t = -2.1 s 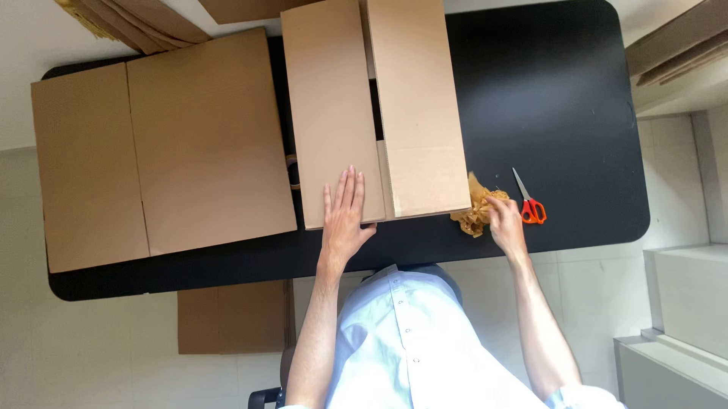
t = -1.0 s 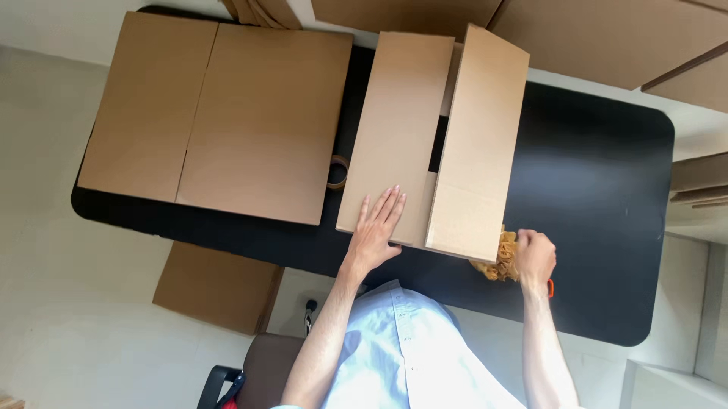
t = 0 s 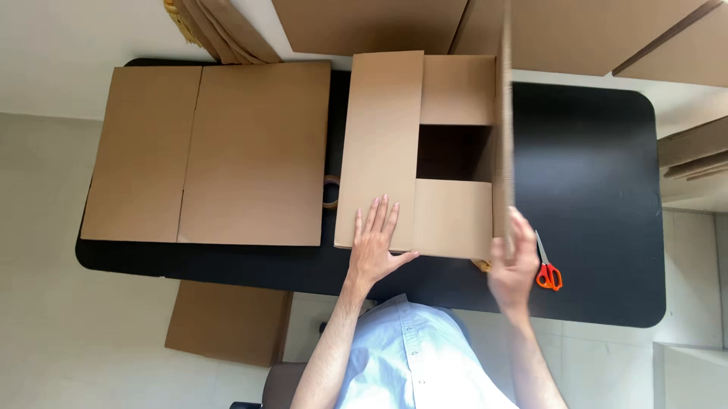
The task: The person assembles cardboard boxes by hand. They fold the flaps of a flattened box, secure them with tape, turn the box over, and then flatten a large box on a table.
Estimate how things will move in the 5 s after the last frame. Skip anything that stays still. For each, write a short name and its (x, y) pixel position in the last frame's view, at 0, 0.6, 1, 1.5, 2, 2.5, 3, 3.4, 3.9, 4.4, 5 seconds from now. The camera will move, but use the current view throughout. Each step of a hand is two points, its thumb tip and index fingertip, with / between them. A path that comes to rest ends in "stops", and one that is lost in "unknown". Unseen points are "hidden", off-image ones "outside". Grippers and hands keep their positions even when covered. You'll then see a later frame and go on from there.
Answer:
cardboard box with printed logo: (425, 153) (449, 157) (434, 151) (426, 155) (428, 156) (431, 153) (434, 148) (432, 139) (426, 141) (434, 136) (439, 140)
left hand: (422, 254)/(399, 203) (426, 255)/(402, 203) (311, 238)/(317, 218) (419, 248)/(423, 234) (401, 188)/(395, 179) (403, 188)/(394, 181) (403, 187)/(396, 181) (401, 188)/(394, 182) (401, 186)/(394, 178) (405, 207)/(403, 192) (411, 263)/(409, 249)
right hand: (495, 240)/(513, 214) (528, 242)/(543, 222) (534, 240)/(545, 224) (468, 255)/(465, 244) (422, 187)/(420, 173) (428, 126)/(444, 116) (449, 64)/(465, 43) (454, 36)/(465, 9) (425, 178)/(430, 183) (426, 211)/(449, 199) (437, 267)/(458, 256)

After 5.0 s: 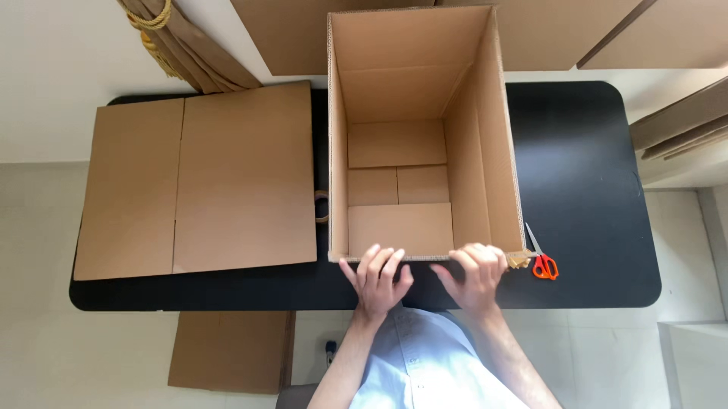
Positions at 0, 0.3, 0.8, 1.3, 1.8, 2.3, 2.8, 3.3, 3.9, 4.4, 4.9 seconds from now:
cardboard box with printed logo: (419, 142) (424, 142) (419, 146) (368, 159) (383, 149) (398, 158) (408, 158) (454, 165) (492, 153) (467, 142) (441, 143)
left hand: (406, 265)/(403, 251) (512, 271)/(496, 232) (528, 259)/(512, 237) (383, 236)/(373, 247) (307, 260)/(299, 274) (300, 236)/(295, 231) (302, 215)/(294, 218) (287, 223)/(290, 222) (326, 216)/(330, 216) (343, 214)/(341, 217) (337, 205)/(339, 183)
right hand: (432, 266)/(451, 253) (558, 252)/(548, 225) (526, 251)/(509, 229) (510, 245)/(503, 223) (529, 246)/(522, 230) (533, 242)/(516, 228) (532, 236)/(514, 219) (567, 257)/(558, 240) (464, 259)/(479, 252) (392, 263)/(411, 250) (352, 280)/(368, 273)

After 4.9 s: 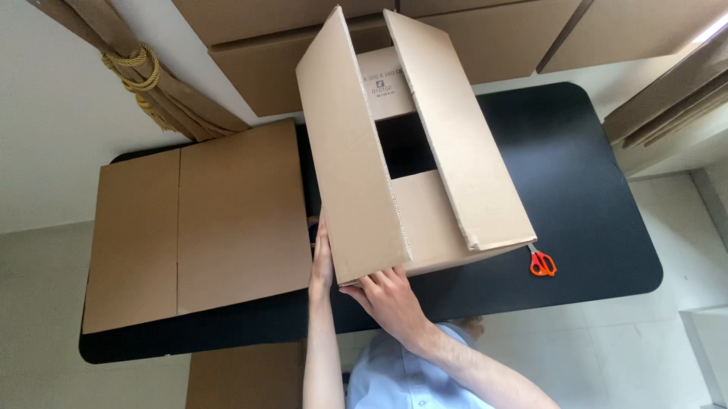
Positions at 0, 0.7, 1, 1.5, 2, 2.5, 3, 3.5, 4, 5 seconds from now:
cardboard box with printed logo: (412, 153) (410, 155) (413, 150) (435, 141) (424, 143) (406, 143) (414, 144) (411, 142) (414, 140) (428, 137)
left hand: (322, 221)/(324, 203) (443, 269)/(407, 197) (442, 267)/(408, 198) (446, 267)/(410, 198) (370, 245)/(361, 209) (344, 254)/(284, 240) (413, 144)/(410, 145) (380, 137)/(365, 120) (391, 150)/(392, 159) (407, 156)/(410, 166)
right hand: (342, 290)/(357, 282) (440, 241)/(443, 212) (445, 231)/(452, 192) (521, 186)/(558, 142) (449, 214)/(445, 184) (442, 215)/(442, 181) (428, 129)/(421, 117) (384, 144)/(387, 107) (385, 119)/(380, 106) (376, 88)/(378, 33)

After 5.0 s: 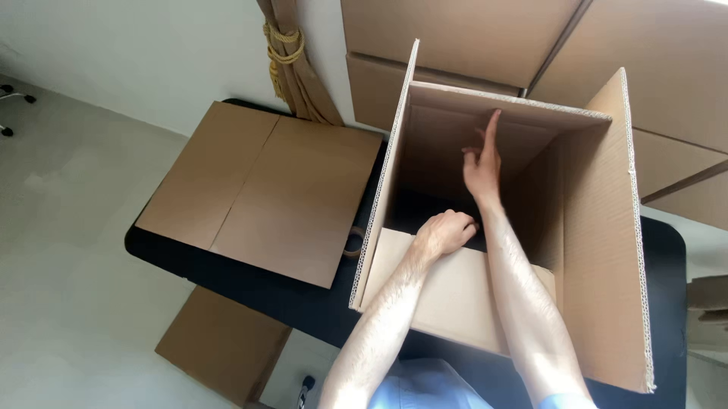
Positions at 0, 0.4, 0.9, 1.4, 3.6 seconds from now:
cardboard box with printed logo: (500, 222) (499, 207) (503, 204) (499, 209) (488, 210)
left hand: (472, 227)/(470, 237) (473, 225)/(470, 237) (474, 230)/(473, 242) (478, 234)/(477, 240) (351, 319)/(307, 269)
right hand: (473, 154)/(500, 111) (480, 138)/(504, 98) (483, 138)/(507, 96) (474, 142)/(494, 111) (623, 403)/(648, 363)

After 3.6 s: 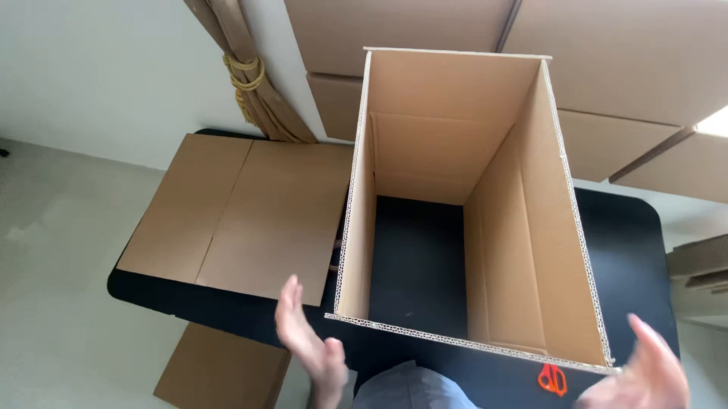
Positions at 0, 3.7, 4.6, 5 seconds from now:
cardboard box with printed logo: (455, 210) (375, 276) (277, 269) (282, 263)
left hand: (334, 337)/(286, 292) (273, 373)/(281, 339) (238, 345)/(239, 349) (258, 351)/(255, 353)
right hand: (613, 383)/(632, 339) (510, 346)/(502, 350) (379, 292)/(375, 291) (374, 342)/(378, 324)

